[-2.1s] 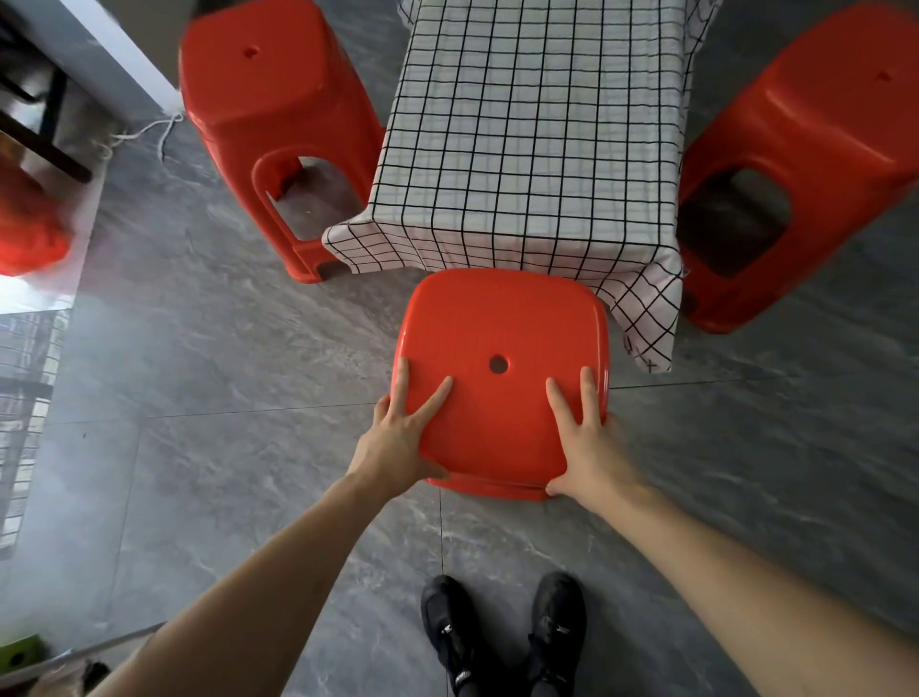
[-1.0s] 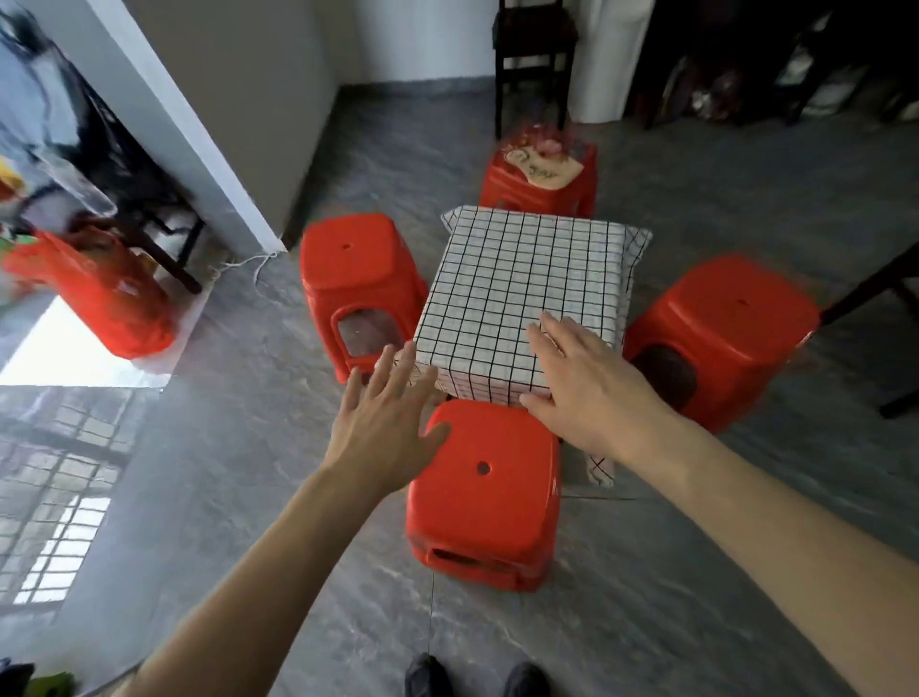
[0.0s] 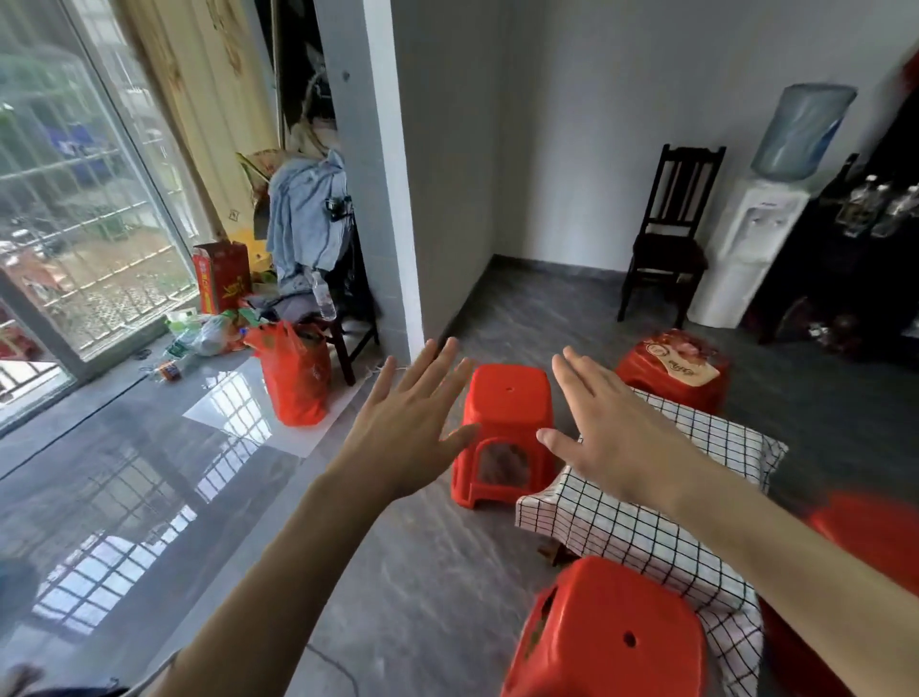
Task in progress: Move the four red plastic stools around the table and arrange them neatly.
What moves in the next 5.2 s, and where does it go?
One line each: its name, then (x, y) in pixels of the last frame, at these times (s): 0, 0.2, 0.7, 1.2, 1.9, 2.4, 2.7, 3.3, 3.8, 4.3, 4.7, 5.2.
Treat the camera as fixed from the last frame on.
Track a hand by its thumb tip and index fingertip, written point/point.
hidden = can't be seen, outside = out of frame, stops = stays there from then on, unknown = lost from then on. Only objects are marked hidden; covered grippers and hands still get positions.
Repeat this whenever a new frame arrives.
left hand: (482, 421)/(470, 348) (379, 398)/(374, 335) (321, 340)/(310, 300) (325, 276)/(316, 246) (268, 217)/(267, 192) (339, 215)/(347, 193) (404, 216)/(416, 193) (477, 255)/(502, 241) (484, 284)/(512, 281) (473, 362)/(506, 361) (466, 379)/(505, 374) (468, 377)/(506, 370)
right hand: (536, 424)/(557, 343) (451, 399)/(482, 333) (387, 333)/(416, 292) (361, 273)/(382, 245) (316, 223)/(335, 207) (379, 230)/(403, 218) (437, 230)/(462, 220) (491, 273)/(521, 273) (489, 291)/(512, 298) (471, 364)/(505, 369) (471, 383)/(511, 388) (472, 382)/(506, 392)

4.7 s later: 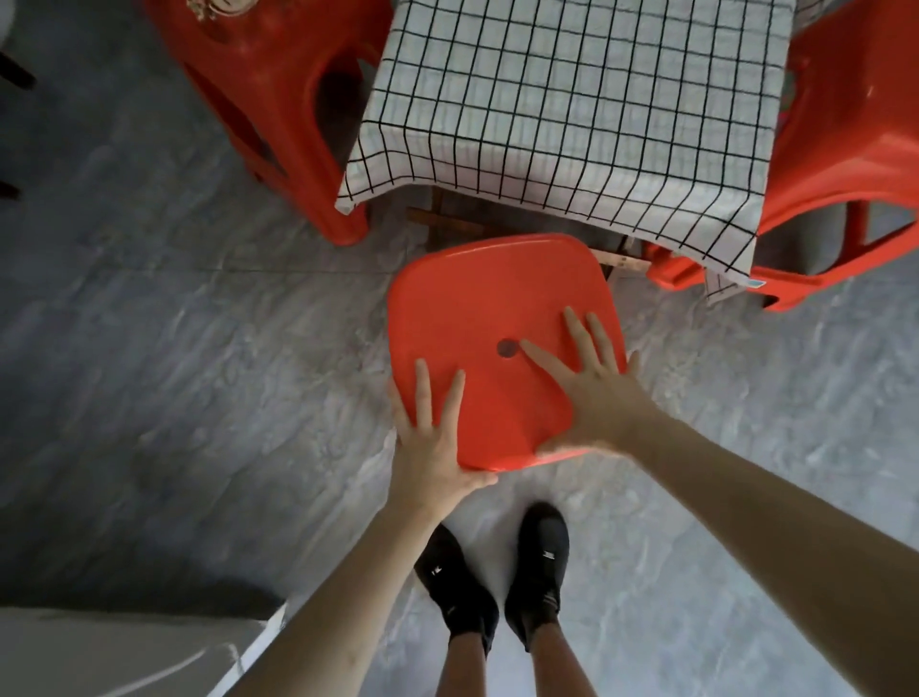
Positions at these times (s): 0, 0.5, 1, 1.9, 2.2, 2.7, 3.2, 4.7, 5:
plain red plastic stool: (507, 351) (498, 353) (514, 341) (518, 329) (517, 328) (526, 317) stops
left hand: (504, 483)/(456, 371) (501, 479)/(450, 367) (472, 445)/(463, 325) (490, 434)/(479, 318) (493, 384)/(467, 332) (474, 307)/(430, 175) unknown
right hand: (538, 461)/(527, 337) (528, 461)/(543, 346) (522, 454)/(560, 355) (553, 442)/(580, 338) (579, 421)/(578, 349) (732, 347)/(713, 178) unknown

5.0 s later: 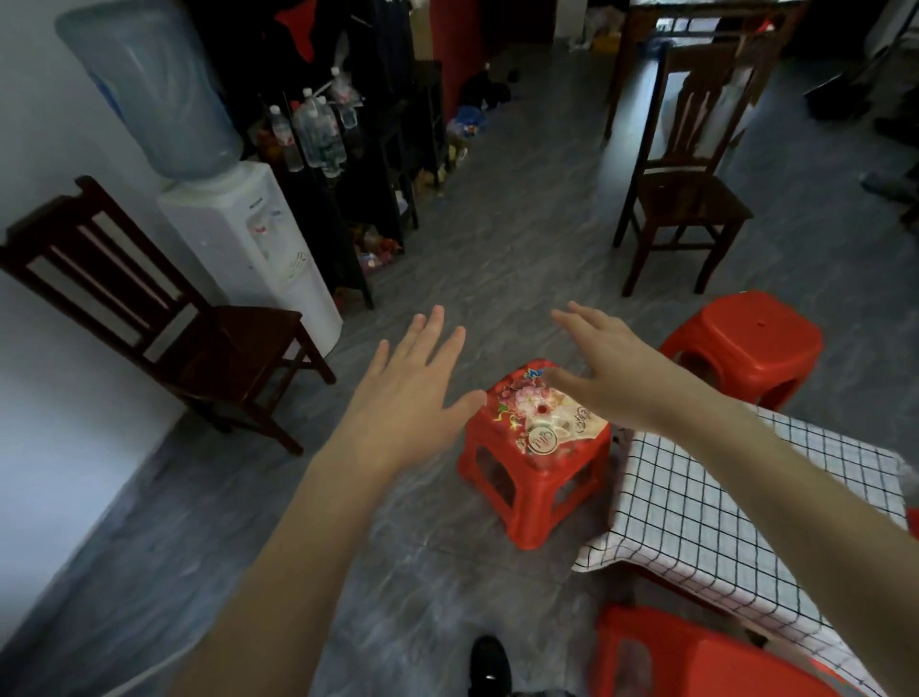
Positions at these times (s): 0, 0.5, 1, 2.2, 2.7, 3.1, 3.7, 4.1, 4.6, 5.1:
red stool with floral printed seat: (541, 427) (541, 427) (541, 427) (541, 427) (541, 427) (541, 427) (541, 423) (540, 417) (540, 408) (555, 417)
left hand: (485, 387)/(461, 317) (396, 319)/(385, 272) (319, 254)/(323, 215) (499, 267)/(536, 252) (507, 269)/(540, 276) (512, 314)/(539, 323) (520, 382)/(558, 395) (513, 383)/(553, 384) (493, 373)/(535, 377) (511, 377)/(554, 388)
right hand: (540, 371)/(552, 303) (441, 312)/(446, 266) (353, 255)/(370, 225) (534, 282)/(572, 286) (514, 298)/(546, 320) (496, 326)/(521, 345) (489, 379)/(519, 415) (483, 399)/(523, 414) (488, 390)/(528, 412) (501, 400)/(542, 422)

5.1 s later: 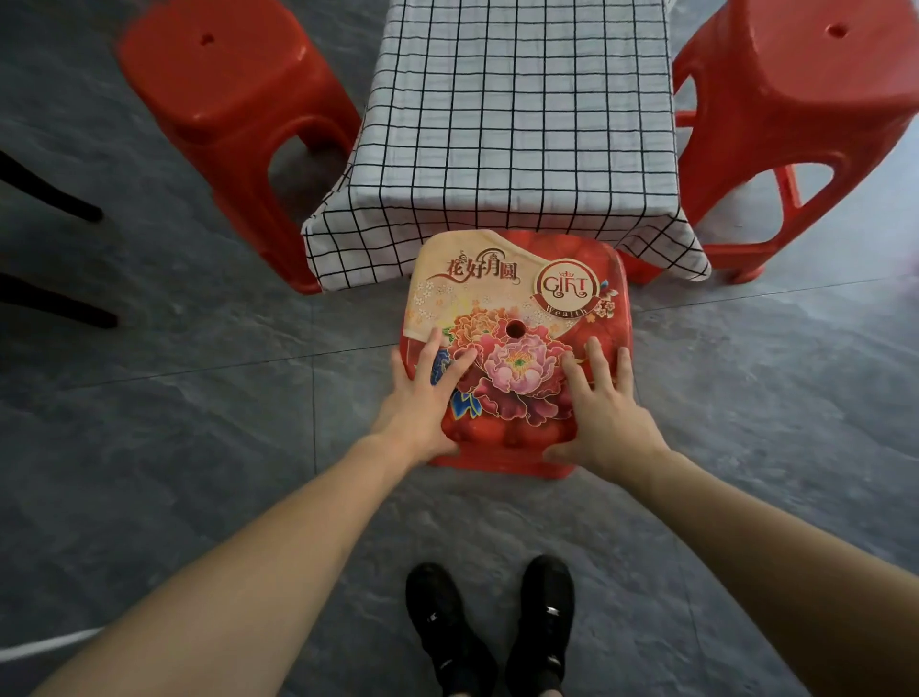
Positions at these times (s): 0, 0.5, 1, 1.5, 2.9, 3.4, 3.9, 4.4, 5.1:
red stool with floral printed seat: (515, 339) (519, 361) (507, 339) stops
left hand: (459, 453)/(470, 348) (477, 478)/(474, 375) (454, 407)/(452, 368) unknown
right hand: (542, 456)/(568, 349) (552, 482)/(574, 376) (624, 439)/(598, 363) unknown

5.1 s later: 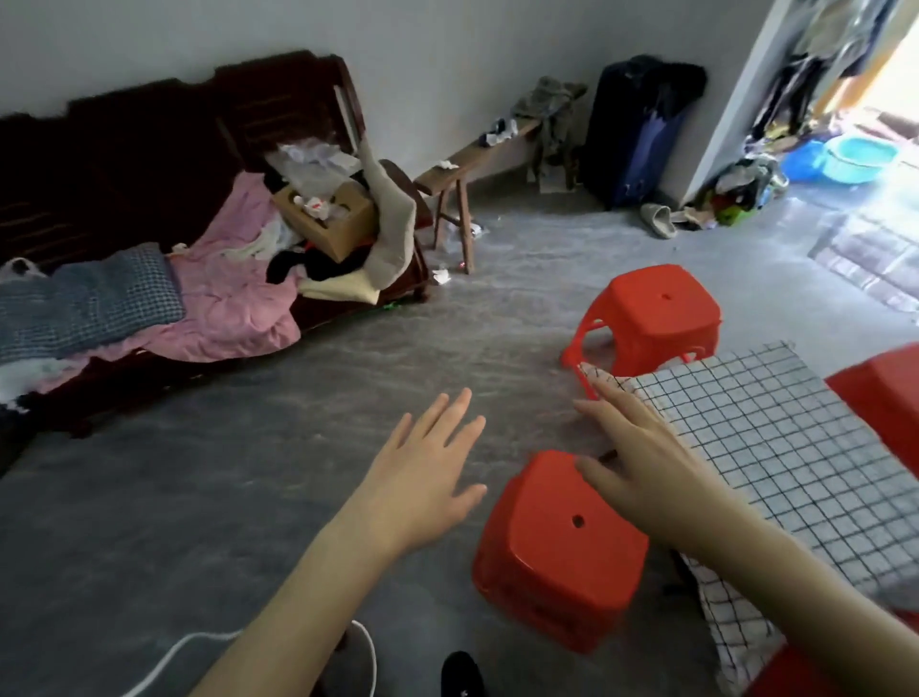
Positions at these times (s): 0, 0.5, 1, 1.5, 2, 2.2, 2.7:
plain red plastic stool: (570, 535) (570, 535) (575, 530) (579, 522) (588, 528) (588, 515) (592, 510)
left hand: (487, 479)/(486, 406) (563, 525)/(574, 477) (551, 587)/(555, 512) (543, 569)/(564, 502) (533, 549)/(572, 500) (531, 529)/(573, 486) (536, 518)/(581, 481)
right hand: (576, 463)/(571, 403) (614, 548)/(633, 494) (577, 581)/(610, 518) (569, 578)/(613, 525) (556, 575)/(614, 544) (553, 563)/(605, 530) (555, 557)/(603, 526)

